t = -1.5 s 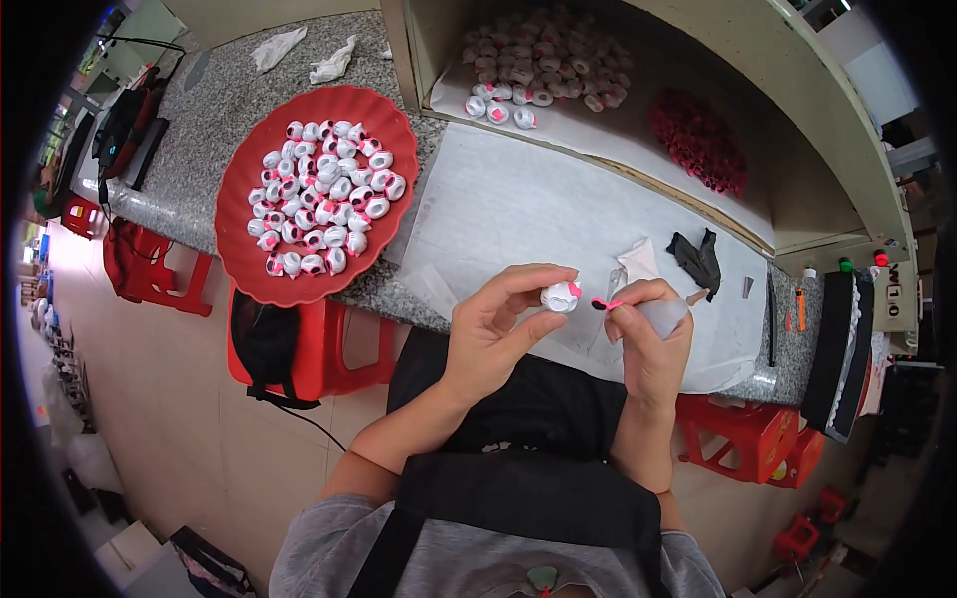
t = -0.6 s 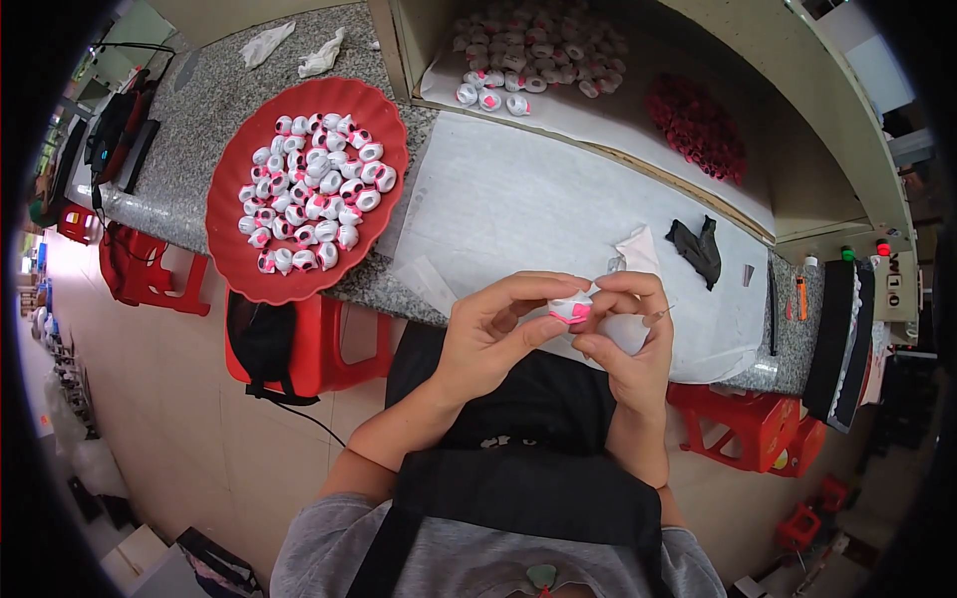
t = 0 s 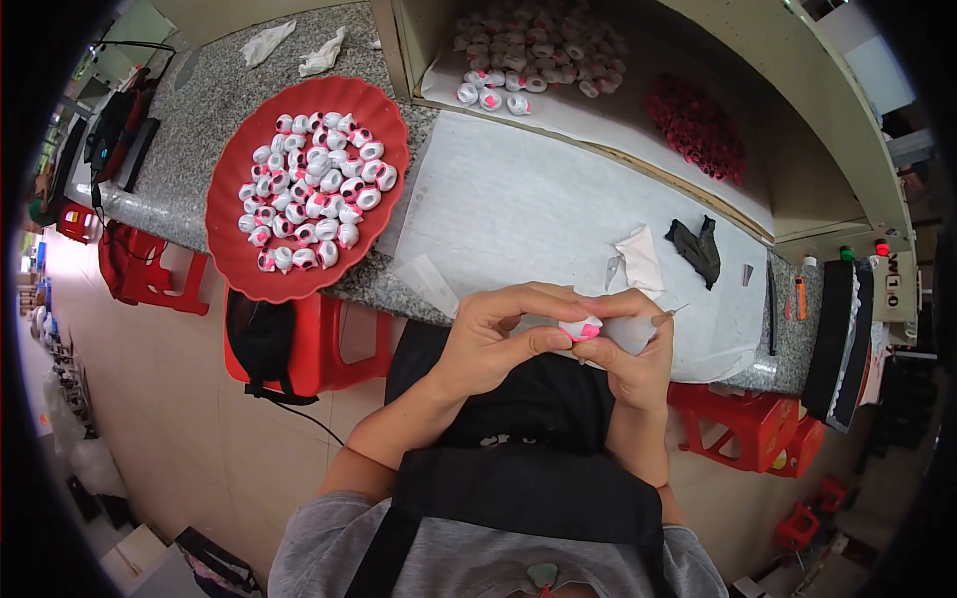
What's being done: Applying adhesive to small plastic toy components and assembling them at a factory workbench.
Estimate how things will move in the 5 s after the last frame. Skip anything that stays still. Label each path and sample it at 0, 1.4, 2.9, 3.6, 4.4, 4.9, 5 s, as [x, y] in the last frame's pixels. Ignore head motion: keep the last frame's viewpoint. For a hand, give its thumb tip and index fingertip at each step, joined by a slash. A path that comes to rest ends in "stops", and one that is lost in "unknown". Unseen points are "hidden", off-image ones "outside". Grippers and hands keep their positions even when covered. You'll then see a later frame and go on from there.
translucent glue bottle with needle tip: [631, 330] [636, 337] [686, 317] [668, 395] [666, 403] stops
small white and pink toy shoe: [519, 103] [519, 103] [565, 240] [565, 300] [570, 306] stops
left hand: [563, 341]/[576, 315] [575, 342]/[584, 307] [583, 262]/[592, 218] [568, 329]/[561, 272] [572, 333]/[570, 280] [577, 339]/[575, 288] [574, 340]/[579, 292]
right hand: [576, 350]/[591, 310] [587, 341]/[591, 300] [679, 335]/[695, 291] [633, 428]/[694, 385] [627, 428]/[691, 397] [624, 424]/[688, 397] [620, 424]/[684, 397]

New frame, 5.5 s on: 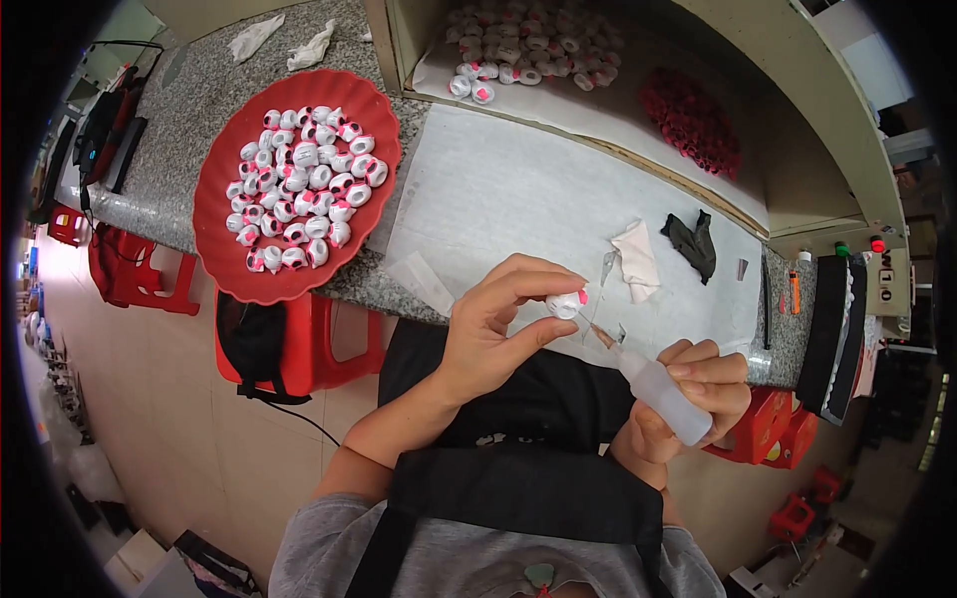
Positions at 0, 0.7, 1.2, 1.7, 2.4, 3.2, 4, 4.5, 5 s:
translucent glue bottle with needle tip: [665, 396] [666, 125] [680, 243] [637, 306] [618, 322] [631, 335] [630, 333] [629, 327] [621, 339]
small white and pink toy shoe: [567, 302] [518, 261] [530, 266] [556, 289] [565, 303] [576, 321] [576, 318] [578, 315] [570, 331]
small pink and black plastic piece: hidden hidden [620, 230] [565, 305] [564, 316] [571, 331] [572, 329] [572, 324] hidden
left hand: [568, 331]/[573, 286] [529, 288]/[514, 238] [537, 290]/[527, 240] [549, 306]/[556, 270] [550, 324]/[561, 278] [561, 340]/[573, 305] [559, 336]/[574, 302] [563, 333]/[575, 301] [563, 349]/[564, 326]
right hand: [627, 414]/[688, 389] [660, 128]/[669, 118] [635, 237]/[640, 228] [579, 309]/[590, 297] [560, 328]/[571, 269] [575, 339]/[585, 301] [582, 335]/[584, 296] [586, 332]/[585, 295] [576, 345]/[579, 311]

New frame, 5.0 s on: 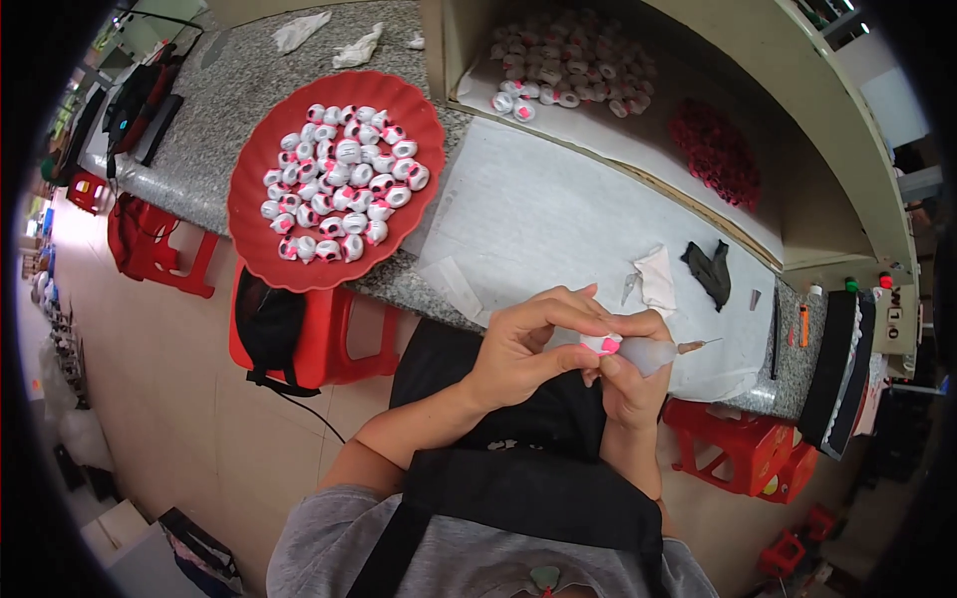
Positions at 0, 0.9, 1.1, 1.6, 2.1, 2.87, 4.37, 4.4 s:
translucent glue bottle with needle tip: [648, 354] [647, 343] [645, 342] [674, 328] [699, 335] [695, 400] hidden hidden
small white and pink toy shoe: [619, 109] [619, 109] [619, 109] [632, 130] [643, 149] [598, 308] [605, 315] [605, 315]
left hand: [593, 359]/[597, 337] [592, 344]/[602, 315] [588, 345]/[596, 316] [611, 124]/[629, 108] [653, 168]/[661, 145] [597, 331]/[600, 278] [602, 340]/[608, 290] [602, 340]/[608, 291]
right hand: [605, 356]/[611, 325] [598, 343]/[609, 310] [599, 340]/[609, 305] [662, 334]/[679, 274] [699, 350]/[701, 315] [669, 422]/[718, 387] unknown

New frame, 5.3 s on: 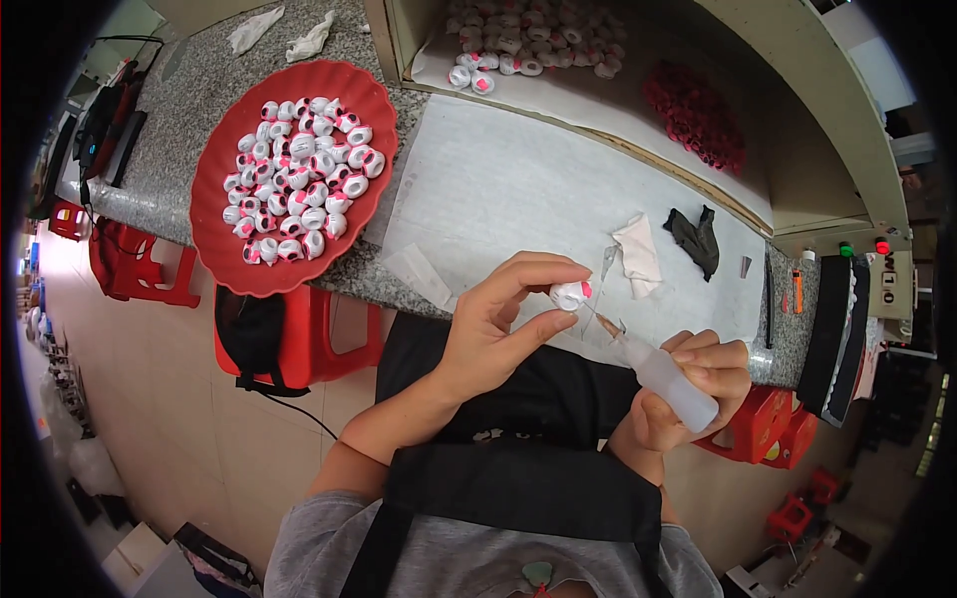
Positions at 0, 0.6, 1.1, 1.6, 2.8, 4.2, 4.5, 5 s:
translucent glue bottle with needle tip: [670, 383] [685, 128] [679, 164] [649, 308] [624, 319] [627, 322] [639, 330] [631, 314]
small white and pink toy shoe: [570, 293] [508, 249] [519, 252] [552, 276] [571, 307] [576, 307] [593, 314] [590, 295]
small pink and black plastic piece: hidden hidden [640, 153] [581, 304] [570, 318] [567, 319] hidden hidden
left hand: [567, 320]/[577, 275] [514, 280]/[502, 220] [524, 282]/[514, 225] [549, 301]/[553, 259] [554, 328]/[569, 290] [557, 326]/[571, 286] [580, 336]/[593, 301] [573, 313]/[589, 286]
right hand: [635, 401]/[690, 376] [672, 130]/[680, 118] [651, 167]/[645, 159] [594, 308]/[603, 296] [564, 325]/[576, 280] [578, 323]/[581, 280] [606, 333]/[593, 292] [595, 311]/[592, 280]

